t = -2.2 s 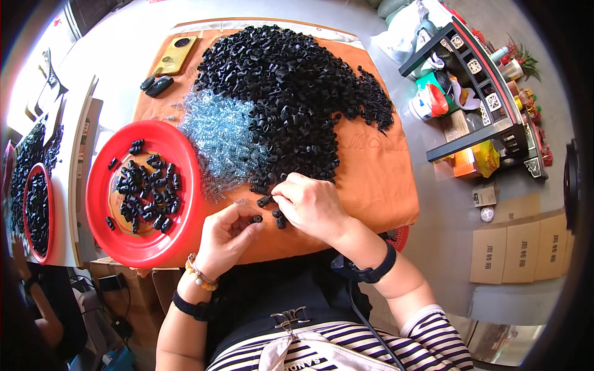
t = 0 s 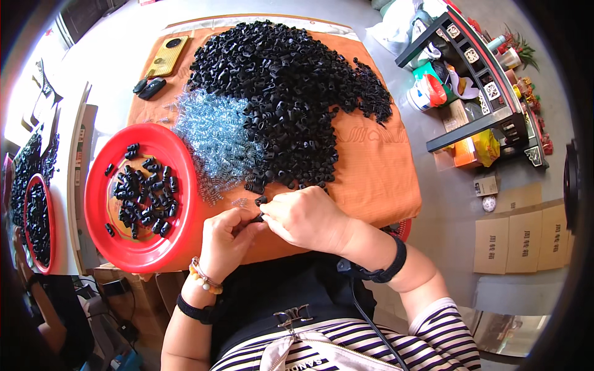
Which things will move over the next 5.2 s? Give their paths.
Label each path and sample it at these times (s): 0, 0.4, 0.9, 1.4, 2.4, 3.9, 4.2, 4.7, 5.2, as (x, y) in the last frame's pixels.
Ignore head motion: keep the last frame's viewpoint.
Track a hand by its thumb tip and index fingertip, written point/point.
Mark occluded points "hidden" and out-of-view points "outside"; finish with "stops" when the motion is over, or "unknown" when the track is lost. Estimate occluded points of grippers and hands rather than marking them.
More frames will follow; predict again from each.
left hand: (264, 226)/(257, 221) (253, 213)/(251, 207) (265, 223)/(261, 218) (253, 223)/(256, 220) (262, 232)/(255, 216) (247, 211)/(246, 210) (258, 206)/(258, 188) (243, 211)/(244, 200) (258, 217)/(254, 206)
right hand: (269, 220)/(274, 216) (256, 224)/(250, 198) (266, 217)/(256, 201) (258, 223)/(248, 203) (334, 176)/(337, 171) (324, 180)/(328, 177) (318, 176)/(321, 173) (271, 201)/(273, 197) (273, 206)/(271, 193)

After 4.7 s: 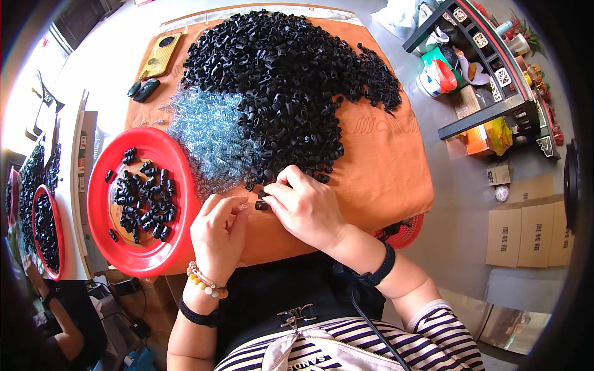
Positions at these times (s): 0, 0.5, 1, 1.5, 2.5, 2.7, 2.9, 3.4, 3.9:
black plastic cord lock barrel: (262, 205) (261, 211) (237, 223) (246, 223) (252, 223) stops
left hand: (243, 212)/(243, 200) (259, 217)/(254, 206) (240, 227)/(237, 219) (254, 231)/(248, 219) (252, 228)/(250, 216) stops
right hand: (272, 200)/(274, 196) (275, 206)/(271, 192) (261, 211)/(262, 208) (260, 219)/(261, 214) (264, 222)/(260, 217) (263, 220)/(260, 215) (265, 218)/(267, 216) stops

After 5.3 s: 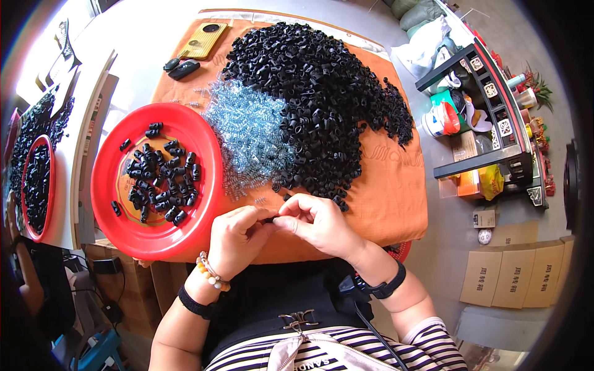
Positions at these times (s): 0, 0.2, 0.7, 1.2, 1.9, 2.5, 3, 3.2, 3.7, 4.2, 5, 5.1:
black plastic cord lock barrel: (268, 220) (271, 220) (270, 216) (269, 218) (270, 219) (269, 217) (266, 216) (266, 215) (267, 213) (276, 218) (170, 193) (157, 196)
small black plastic plunger: hidden hidden (279, 191) (278, 219) (277, 216) (276, 213) (272, 211) (272, 210) (274, 211) (277, 212) hidden hidden
left hand: (275, 228)/(272, 215) (274, 225)/(272, 212) (271, 223)/(270, 210) (272, 226)/(271, 212) (275, 227)/(271, 212) (274, 225)/(270, 210) (269, 224)/(267, 213) (268, 223)/(266, 213) (272, 223)/(270, 214) (273, 227)/(272, 219) (149, 186)/(179, 184) (136, 186)/(173, 173)
right hand: (279, 221)/(280, 217) (284, 197)/(285, 194) (287, 198)/(286, 190) (290, 221)/(283, 212) (285, 222)/(278, 209) (284, 216)/(280, 209) (278, 214)/(274, 204) (279, 214)/(273, 201) (271, 221)/(273, 205) (281, 224)/(282, 205) (317, 190)/(320, 187) (331, 182)/(333, 180)

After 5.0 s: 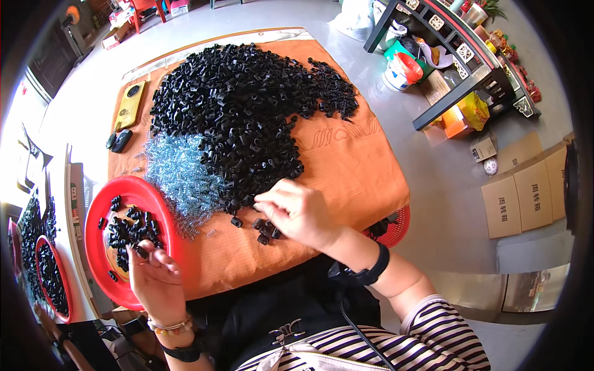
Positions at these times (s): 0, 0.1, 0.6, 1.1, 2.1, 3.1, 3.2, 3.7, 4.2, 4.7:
black plastic cord lock barrel: hidden hidden hidden hidden (223, 250) (222, 252) (220, 252) (229, 258) (238, 248) (239, 248)
left hand: (125, 252)/(145, 243) (116, 254)/(138, 235) (103, 264)/(116, 232) (214, 248)/(214, 238) (228, 257)/(223, 248) (228, 257)/(221, 248) (227, 257)/(220, 247) (238, 258)/(233, 250) (244, 254)/(237, 247) (245, 253)/(238, 246)
right hand: (260, 205)/(262, 201) (273, 191)/(274, 189) (280, 170)/(274, 155) (288, 169)/(286, 165) (225, 236)/(221, 229) (232, 250)/(234, 246) (231, 249)/(231, 245) (237, 259)/(243, 251) (277, 207)/(277, 204) (265, 211)/(264, 209)

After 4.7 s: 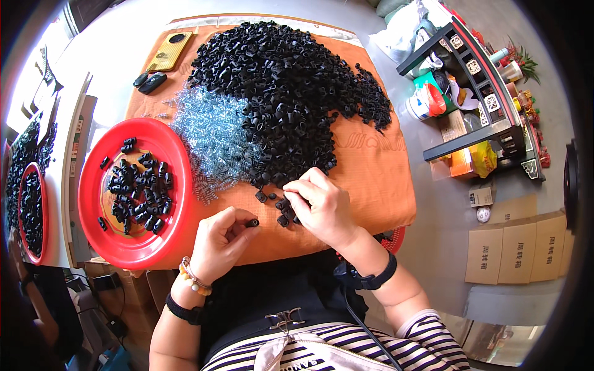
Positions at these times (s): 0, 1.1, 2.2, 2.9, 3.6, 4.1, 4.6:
left hand: (257, 231)/(251, 222) (258, 230)/(254, 220) (257, 232)/(253, 222) (254, 230)/(251, 224) (247, 222)/(245, 213) (247, 229)/(244, 220) (250, 234)/(248, 223)
right hand: (289, 193)/(289, 191) (266, 211)/(265, 206) (272, 211)/(268, 204) (264, 220)/(262, 215) (260, 230)/(248, 205) (247, 230)/(243, 211) (244, 233)/(253, 208)

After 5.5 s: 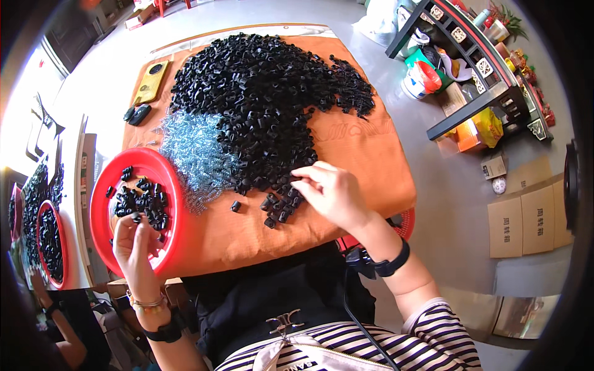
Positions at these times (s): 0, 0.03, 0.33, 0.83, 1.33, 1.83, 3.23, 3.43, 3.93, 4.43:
black plastic cord lock barrel: hidden hidden hidden (289, 187) (228, 227) stops
left hand: (142, 222)/(142, 217) (135, 221)/(134, 215) (155, 218)/(154, 208) (237, 228)/(234, 222) (234, 231)/(228, 227) (234, 236)/(228, 232) (236, 231)/(228, 229) (235, 230)/(230, 226) stops
right hand: (295, 186)/(296, 178) (301, 185)/(301, 178) (308, 185)/(307, 182) (293, 192)/(294, 187) (248, 215)/(245, 211) (237, 204)/(227, 194) (240, 224)/(239, 219) (241, 225)/(240, 221) (236, 225)/(233, 219) (238, 223)/(241, 222)

